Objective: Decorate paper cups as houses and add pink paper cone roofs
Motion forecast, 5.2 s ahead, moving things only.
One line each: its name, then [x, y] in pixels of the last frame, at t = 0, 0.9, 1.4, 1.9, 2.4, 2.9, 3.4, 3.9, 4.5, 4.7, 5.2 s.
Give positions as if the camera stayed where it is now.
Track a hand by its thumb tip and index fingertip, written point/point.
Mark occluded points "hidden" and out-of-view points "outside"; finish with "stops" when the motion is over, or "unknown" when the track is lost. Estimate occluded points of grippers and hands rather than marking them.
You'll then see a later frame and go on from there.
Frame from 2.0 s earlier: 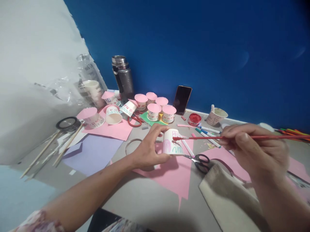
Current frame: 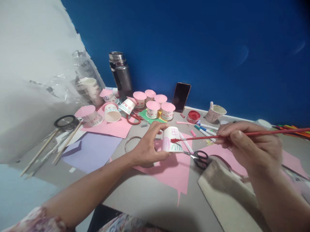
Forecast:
white paper cup with house drawings: [172, 139] [173, 138] [174, 138] [174, 138] [177, 139] [177, 139] [177, 139] [176, 138] [168, 131] [163, 129] [171, 131]
long red paintbrush: [245, 135] [248, 135] [257, 132] [257, 132] [264, 131] [260, 132] [264, 132] [280, 124] [233, 92] [216, 91] [206, 92]
left hand: [167, 152]/[171, 130] [167, 152]/[170, 128] [168, 151]/[172, 126] [169, 151]/[173, 126] [168, 151]/[175, 125] [169, 152]/[175, 126] [169, 152]/[176, 126] [169, 151]/[174, 125] [163, 140]/[166, 121] [157, 132]/[163, 122] [167, 144]/[167, 120]
right hand: [231, 132]/[223, 135] [238, 132]/[230, 133] [250, 127]/[239, 130] [248, 127]/[238, 130] [255, 127]/[241, 130] [247, 128]/[237, 132] [256, 126]/[244, 130] [268, 116]/[254, 121] [220, 94]/[218, 103] [207, 95]/[207, 102] [202, 97]/[202, 98]

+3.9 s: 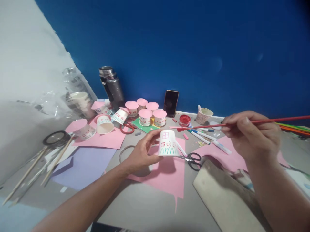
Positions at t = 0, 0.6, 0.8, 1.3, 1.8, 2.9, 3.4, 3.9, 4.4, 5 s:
white paper cup with house drawings: [168, 143] [160, 137] [155, 136] [164, 137] [159, 135] [155, 131] [158, 137] [162, 142] stops
long red paintbrush: [244, 124] [214, 97] [201, 96] [193, 97] [194, 94] stops
white marker with pink end: [181, 149] [181, 149] [181, 149] [181, 149] [181, 149] [182, 131] [190, 134] [189, 145] [185, 150] [188, 146]
left hand: [163, 157]/[165, 131] [156, 147]/[158, 128] [149, 140]/[156, 129] [160, 150]/[159, 127] [158, 141]/[153, 128] [156, 140]/[148, 125] [152, 147]/[154, 126] [160, 150]/[160, 132] stops
right hand: [236, 118]/[229, 122] [204, 99]/[204, 106] [194, 100]/[195, 106] [190, 102]/[190, 103] [190, 139]/[191, 144] [179, 142]/[179, 130] [193, 129]/[190, 134] [183, 144]/[183, 145] [177, 149]/[176, 151] [182, 146]/[180, 147]

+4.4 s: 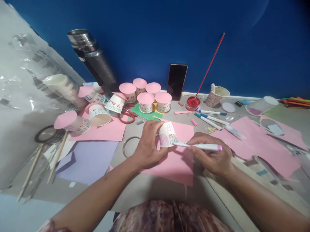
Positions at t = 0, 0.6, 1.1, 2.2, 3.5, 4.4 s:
white paper cup with house drawings: [168, 135] [168, 133] [169, 133] [170, 132] [170, 130] [178, 136]
white marker with pink end: [199, 146] [202, 141] [203, 140] [205, 135] [206, 132] [189, 128]
left hand: [168, 143]/[167, 124] [167, 142]/[167, 124] [168, 143]/[166, 123] [169, 143]/[165, 121] [171, 142]/[164, 119] [176, 154]/[172, 124]
right hand: [189, 145]/[187, 147] [194, 140]/[192, 142] [193, 140]/[192, 143] [198, 134]/[196, 138] [200, 129]/[199, 135] [181, 158]/[184, 120]

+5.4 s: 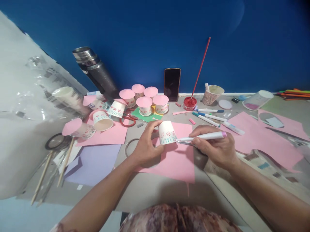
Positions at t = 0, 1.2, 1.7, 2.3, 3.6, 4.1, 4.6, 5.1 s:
white marker with pink end: [201, 137] [199, 137] [203, 133] [204, 131] [204, 129] [203, 131] stops
right hand: [192, 138]/[190, 139] [190, 138]/[189, 142] [195, 134]/[194, 138] [195, 131]/[195, 137] [196, 129]/[196, 134] [196, 130]/[194, 135] [195, 129]/[195, 135] [195, 128]/[195, 134]

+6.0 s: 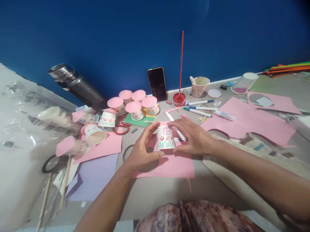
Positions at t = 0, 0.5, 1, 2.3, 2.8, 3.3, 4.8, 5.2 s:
white marker with pink end: [176, 128] [195, 121] [188, 132] [190, 128] [189, 130] [190, 127] [193, 125] [194, 126]
left hand: [165, 153]/[158, 123] [162, 146]/[160, 124] [163, 147]/[160, 126] [168, 147]/[161, 126] [167, 148]/[160, 126] stops
right hand: [171, 151]/[166, 127] [186, 124]/[182, 125] [178, 135]/[179, 142] [183, 130]/[182, 139] [180, 131]/[181, 139] [182, 128]/[183, 138] [184, 125]/[187, 138] [185, 125]/[185, 134]

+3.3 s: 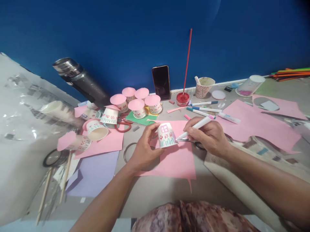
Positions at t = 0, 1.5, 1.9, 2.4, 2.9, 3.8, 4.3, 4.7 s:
white paper cup with house drawings: [167, 135] [167, 134] [166, 133] [166, 134] [167, 134] [170, 138] [167, 131] [153, 125]
white marker with pink end: [195, 128] [198, 125] [198, 126] [197, 127] [197, 127] [179, 126] [183, 120] [183, 118]
left hand: [168, 147]/[162, 125] [168, 148]/[160, 125] [167, 147]/[159, 125] [168, 147]/[159, 124] [168, 147]/[160, 125] [174, 157]/[157, 121] [167, 146]/[156, 123] [156, 134]/[148, 116]
right hand: [186, 128]/[187, 138] [189, 125]/[191, 138] [190, 126]/[189, 134] [189, 127]/[188, 135] [188, 127]/[187, 135] [177, 149]/[172, 123] [181, 139]/[178, 116] [182, 127]/[179, 116]

